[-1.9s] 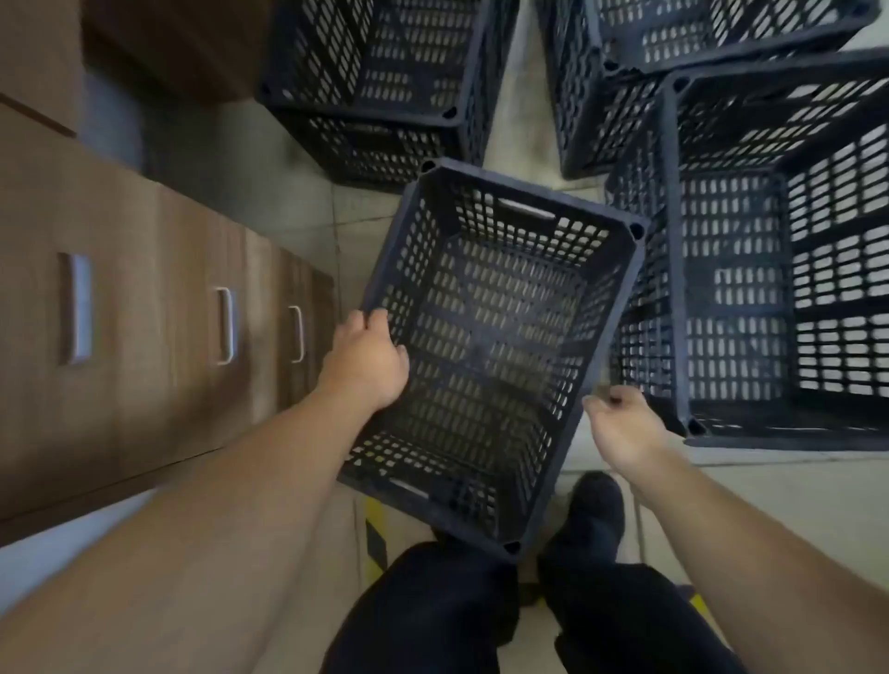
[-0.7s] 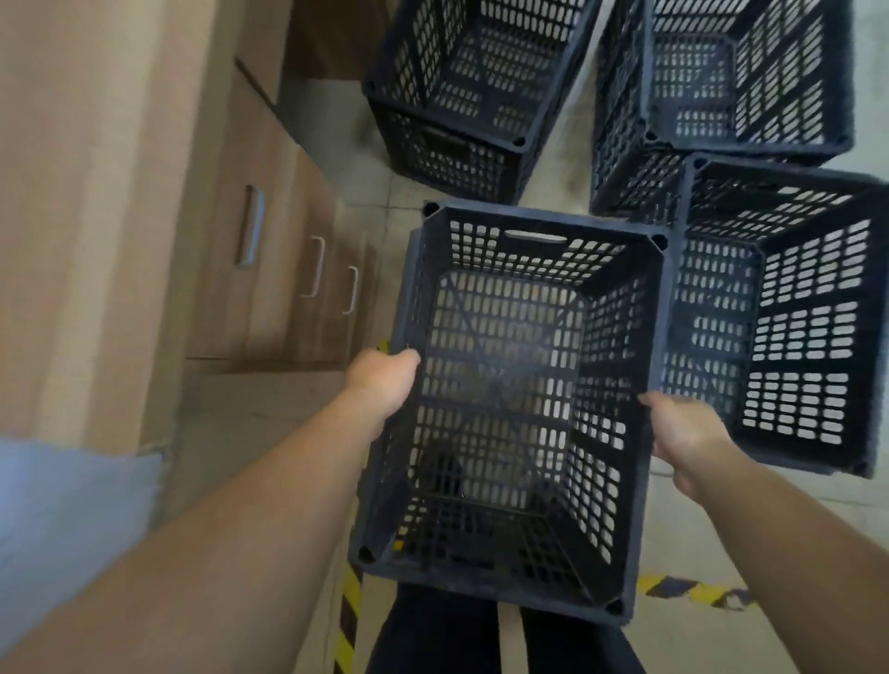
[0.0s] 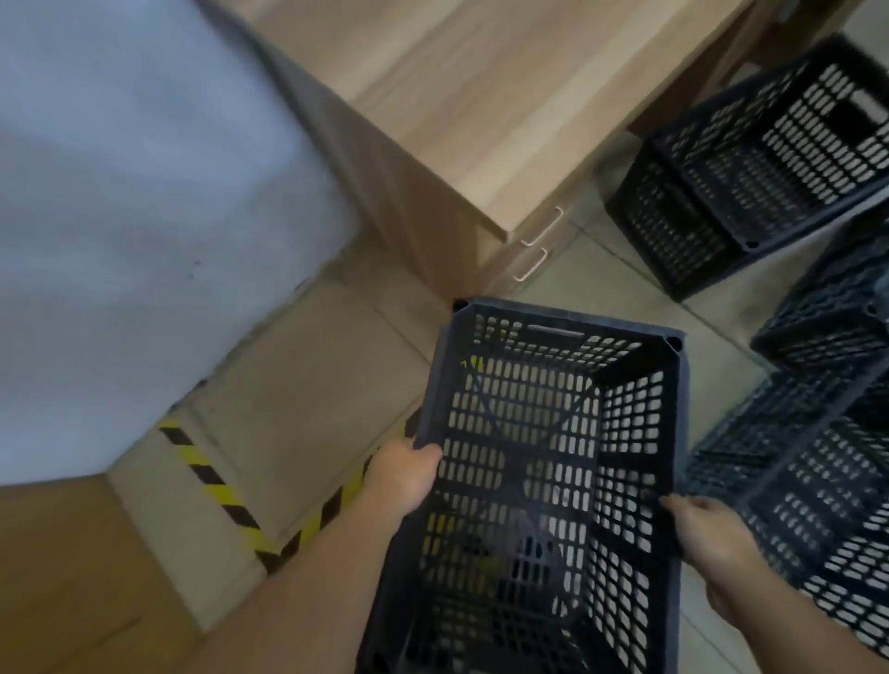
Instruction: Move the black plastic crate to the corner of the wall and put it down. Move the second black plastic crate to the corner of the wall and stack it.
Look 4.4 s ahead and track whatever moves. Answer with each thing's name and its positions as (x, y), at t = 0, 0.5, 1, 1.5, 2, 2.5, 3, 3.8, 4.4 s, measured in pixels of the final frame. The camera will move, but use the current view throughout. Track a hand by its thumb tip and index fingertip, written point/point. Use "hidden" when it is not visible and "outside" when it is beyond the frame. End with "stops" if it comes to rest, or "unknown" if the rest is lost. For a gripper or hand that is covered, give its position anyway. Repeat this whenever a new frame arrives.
black plastic crate: (542, 500) (378, 496) (291, 453) (270, 420) (267, 415) (266, 393) stops
left hand: (432, 449)/(436, 462) (216, 510)/(212, 525) (126, 505)/(137, 514) (149, 459)/(153, 463) (163, 458)/(157, 461) (127, 413)/(133, 403) (222, 438)/(234, 413) (748, 564)/(708, 509) outside
right hand: (660, 494)/(667, 509) (420, 438)/(424, 446) (270, 384)/(291, 388) (257, 360)/(258, 367) (239, 374)/(272, 356) (226, 398)/(253, 355) (307, 459)/(358, 411) outside outside

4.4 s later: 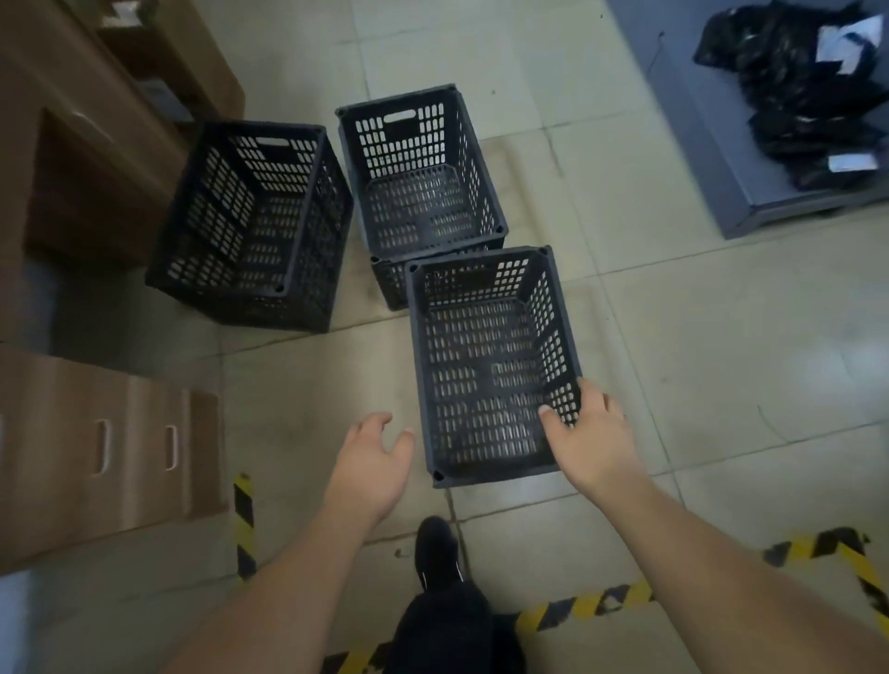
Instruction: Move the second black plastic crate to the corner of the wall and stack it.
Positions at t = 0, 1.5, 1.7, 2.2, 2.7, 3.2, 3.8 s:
black plastic crate: (492, 361) (493, 380) (490, 391) (459, 447) (374, 501) outside outside
left hand: (403, 427)/(387, 410) (430, 362)/(426, 374) (419, 375)/(419, 385) (328, 433)/(329, 443) (159, 638)/(170, 645) outside unknown
right hand: (546, 406)/(580, 379) (554, 350)/(558, 351) (555, 359)/(557, 361) (536, 384)/(531, 397) (424, 429)/(435, 451) outside outside

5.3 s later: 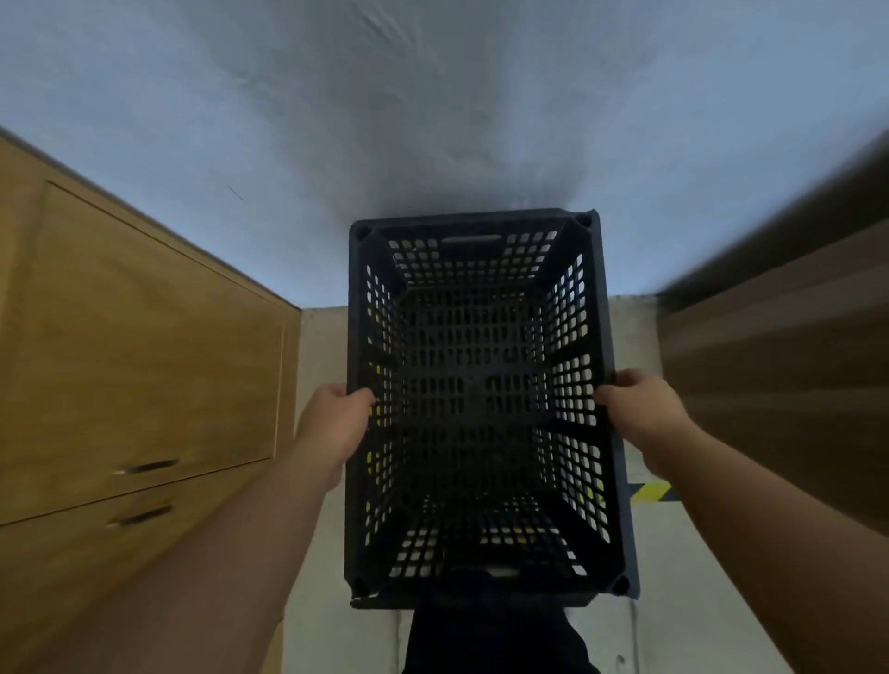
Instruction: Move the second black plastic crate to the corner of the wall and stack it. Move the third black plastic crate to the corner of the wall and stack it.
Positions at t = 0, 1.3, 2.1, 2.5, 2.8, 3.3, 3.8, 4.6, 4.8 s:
black plastic crate: (483, 406) (505, 395) stops
left hand: (368, 401)/(366, 403) (757, 405)/(749, 335) unknown
right hand: (598, 398)/(597, 393) outside unknown

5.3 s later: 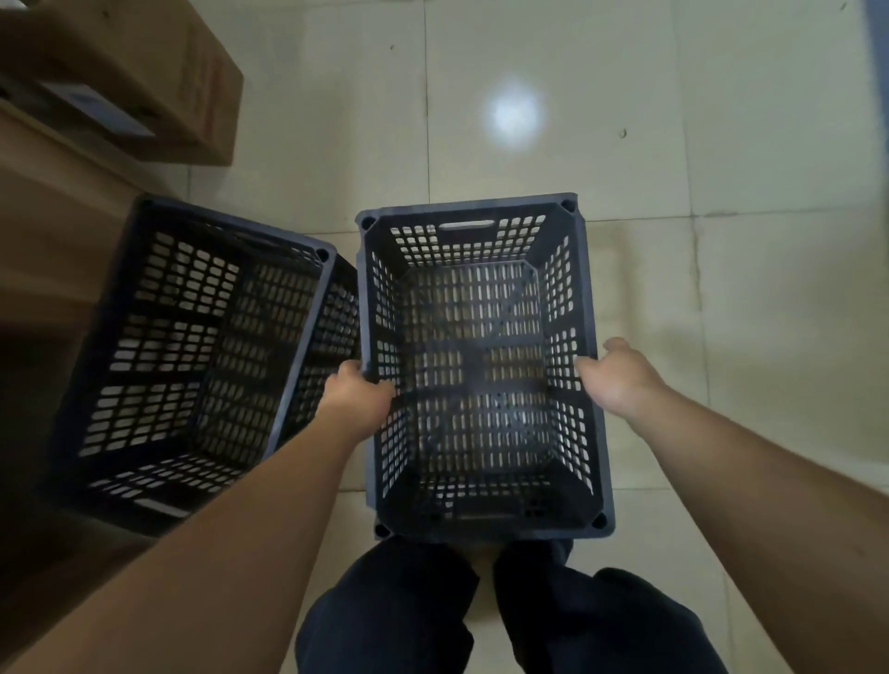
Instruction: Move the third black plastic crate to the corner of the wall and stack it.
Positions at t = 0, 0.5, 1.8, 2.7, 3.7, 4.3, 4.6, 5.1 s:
black plastic crate: (481, 372) (484, 383) (250, 357) hidden hidden hidden hidden hidden
left hand: (387, 378)/(359, 362) (386, 373)/(384, 380) unknown
right hand: (586, 354)/(609, 343) (580, 354)/(587, 361) unknown

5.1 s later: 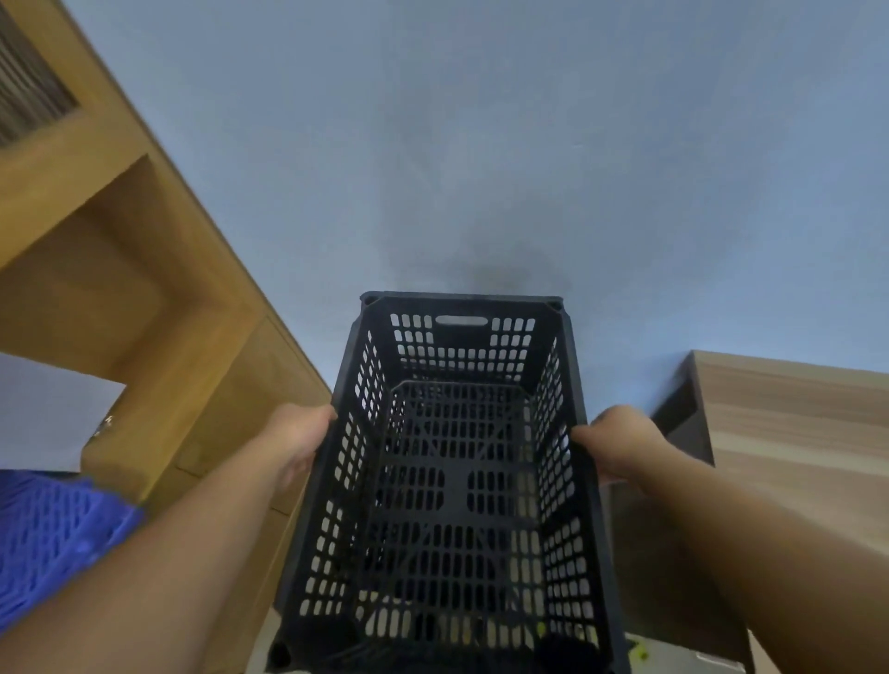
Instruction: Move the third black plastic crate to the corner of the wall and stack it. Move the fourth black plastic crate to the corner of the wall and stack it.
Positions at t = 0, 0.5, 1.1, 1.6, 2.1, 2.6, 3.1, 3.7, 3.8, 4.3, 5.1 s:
black plastic crate: (456, 486) (414, 438) (412, 445) (420, 446) stops
left hand: (330, 417)/(336, 437) (332, 388)/(327, 393) (323, 408)/(324, 400) (369, 377)/(372, 355) (590, 478)/(599, 452) outside outside outside outside outside outside
right hand: (577, 430)/(586, 455) (521, 419)/(529, 440) (522, 428)/(528, 443) (567, 455)/(594, 446) (859, 670)/outside outside unknown

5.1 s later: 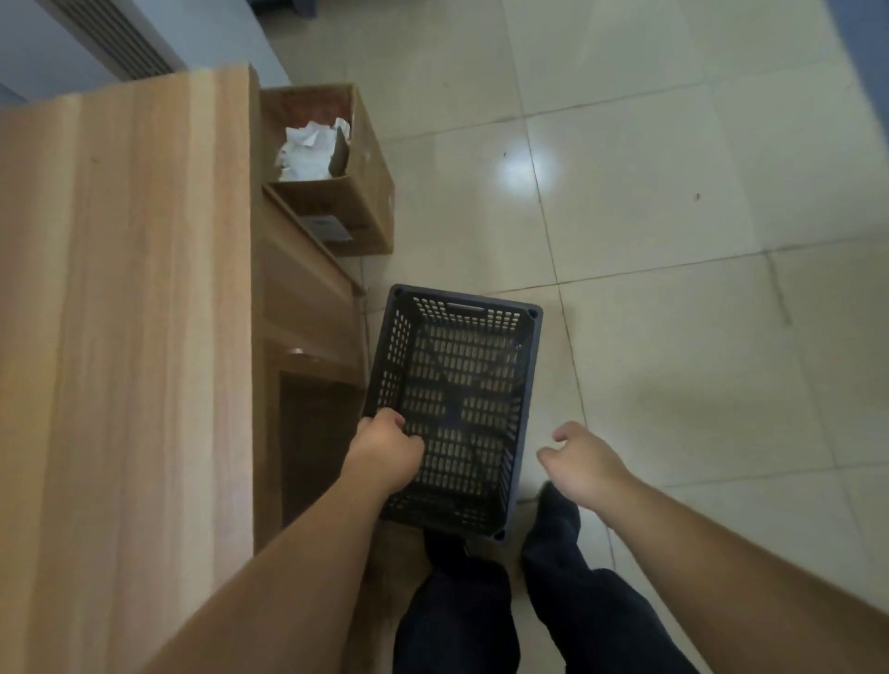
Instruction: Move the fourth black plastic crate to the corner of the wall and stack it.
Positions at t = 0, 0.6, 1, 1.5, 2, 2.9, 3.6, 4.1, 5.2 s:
black plastic crate: (453, 410) (451, 410) (453, 411) (498, 421) (575, 367) hidden hidden hidden hidden
left hand: (415, 435)/(401, 421) (394, 392)/(376, 382) (395, 390)/(375, 393) (415, 376)/(406, 391) (394, 279)/(390, 304) unknown
right hand: (542, 448)/(554, 434) (518, 427)/(533, 424) (515, 417)/(521, 423) (594, 409)/(598, 431) (828, 265)/(813, 325) unknown

